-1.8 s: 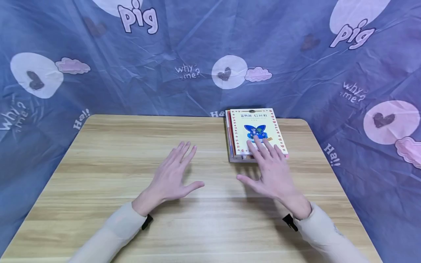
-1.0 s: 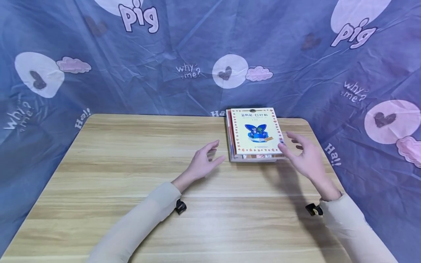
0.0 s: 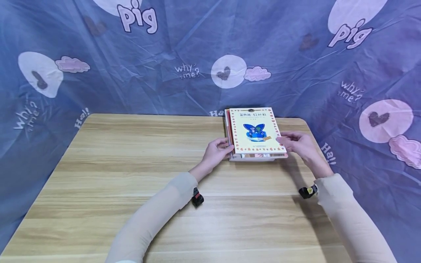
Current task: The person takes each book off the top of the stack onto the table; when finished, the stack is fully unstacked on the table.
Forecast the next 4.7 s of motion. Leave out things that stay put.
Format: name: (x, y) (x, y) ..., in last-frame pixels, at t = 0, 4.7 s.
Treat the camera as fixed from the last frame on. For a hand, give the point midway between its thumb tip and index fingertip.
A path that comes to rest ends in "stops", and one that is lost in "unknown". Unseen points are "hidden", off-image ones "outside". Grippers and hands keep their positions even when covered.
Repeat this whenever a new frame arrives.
cream book with blue butterfly: (257, 131) (296, 135)
right hand: (285, 136) (330, 140)

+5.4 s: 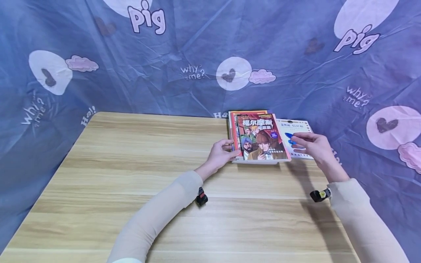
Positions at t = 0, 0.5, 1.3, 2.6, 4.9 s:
dark red Sherlock Holmes book: (261, 137) (262, 137) (263, 137) (281, 147) hidden
right hand: (299, 137) (285, 137) (284, 140) (307, 149) unknown

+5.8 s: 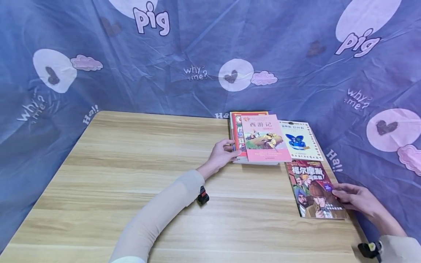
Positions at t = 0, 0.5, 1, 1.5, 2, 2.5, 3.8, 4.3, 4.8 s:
pink Journey to the West book: (266, 138) (266, 138) (266, 138) (267, 139) (267, 139) (268, 139) (276, 180) (272, 201) (268, 198)
right hand: (340, 192) (329, 172) (300, 150) (290, 140) (287, 140) (288, 142) (302, 182) (298, 202) (291, 202)

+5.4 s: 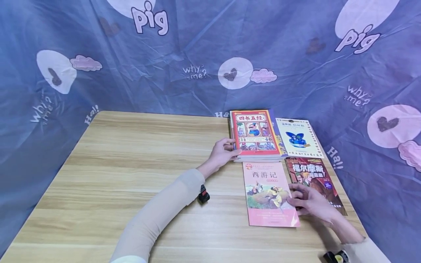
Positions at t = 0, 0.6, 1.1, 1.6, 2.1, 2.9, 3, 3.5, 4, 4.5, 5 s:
red illustrated classics book: (255, 133) (255, 133) (255, 133) (255, 133) (254, 134) (238, 133) (232, 131) (209, 130) (211, 134) stops
left hand: (243, 146) (243, 146) (243, 145) (244, 144) (242, 146) (222, 143) (218, 141) (197, 141) (200, 142) stops
right hand: (292, 196) (300, 168) (293, 145) (285, 142) stops

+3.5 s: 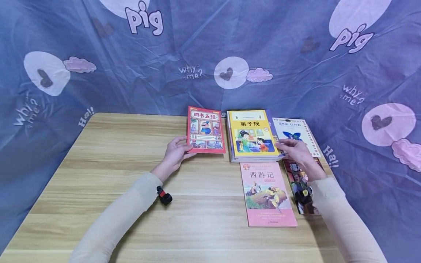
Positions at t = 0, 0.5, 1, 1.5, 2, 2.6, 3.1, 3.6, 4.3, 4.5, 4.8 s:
yellow Di Zi Gui book: (253, 133) (253, 133) (253, 133) (253, 133) (253, 133) (253, 133) (254, 132) (254, 133) (245, 137) (242, 138) (237, 139)
left hand: (193, 142) (197, 143) (199, 142) (198, 144) (213, 142) (233, 141) (240, 141) (239, 143) (231, 146) (228, 146) (221, 146)

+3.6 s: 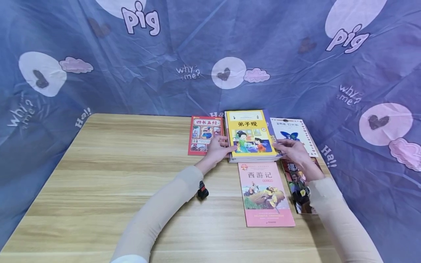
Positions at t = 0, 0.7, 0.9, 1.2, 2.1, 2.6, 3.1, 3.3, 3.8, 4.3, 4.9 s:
yellow Di Zi Gui book: (251, 134) (242, 136) (239, 138) (234, 139) (191, 130) (169, 131) stops
purple Monet art book: (270, 129) (270, 129) (270, 129) (270, 129) (270, 129) (270, 129) (270, 129) (270, 129) (270, 129) (270, 129) (253, 131)
left hand: (237, 143) (229, 146) (226, 146) (219, 146) (175, 138) (154, 136) (152, 138) (152, 139) (166, 134) (210, 139) (234, 139)

